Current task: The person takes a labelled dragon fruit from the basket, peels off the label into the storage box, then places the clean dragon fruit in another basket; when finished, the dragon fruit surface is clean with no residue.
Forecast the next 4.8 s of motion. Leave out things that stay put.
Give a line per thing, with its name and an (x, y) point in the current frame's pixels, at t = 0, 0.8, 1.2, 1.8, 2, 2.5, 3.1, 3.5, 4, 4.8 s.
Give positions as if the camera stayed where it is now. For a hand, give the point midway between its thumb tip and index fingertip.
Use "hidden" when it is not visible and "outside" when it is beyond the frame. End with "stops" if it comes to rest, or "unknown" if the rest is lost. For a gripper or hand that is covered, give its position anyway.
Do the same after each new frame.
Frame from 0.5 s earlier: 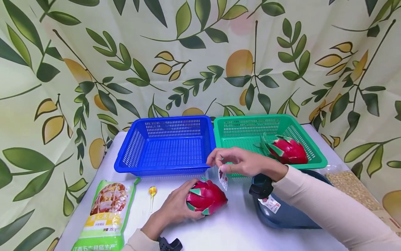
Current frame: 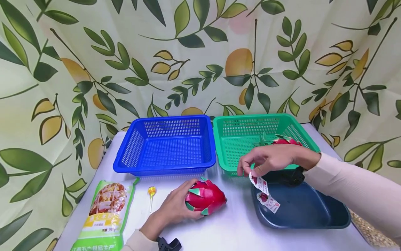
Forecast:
red dragon fruit: (206, 197) (205, 197) (205, 197) (205, 198) (205, 198) (205, 198) (205, 198) (205, 198) (205, 199) (214, 198)
white fruit label sticker: (259, 183) (293, 199) (291, 199) (283, 199) stops
left hand: (204, 199) (204, 199) (203, 198) (204, 199) (204, 200) (203, 200) (204, 200) (204, 201) (205, 200) (212, 198)
right hand: (256, 178) (292, 199) (294, 199) (285, 200) (286, 199) (282, 198) (280, 197) (297, 182) (320, 154) (315, 162)

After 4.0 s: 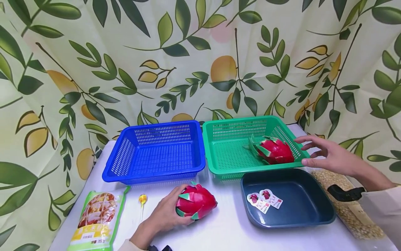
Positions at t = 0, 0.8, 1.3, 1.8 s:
red dragon fruit: (195, 202) (203, 200) (215, 160) (243, 154)
left hand: (195, 204) (201, 201) (213, 161) (241, 148)
right hand: (302, 152) (300, 160) (301, 153) (299, 158)

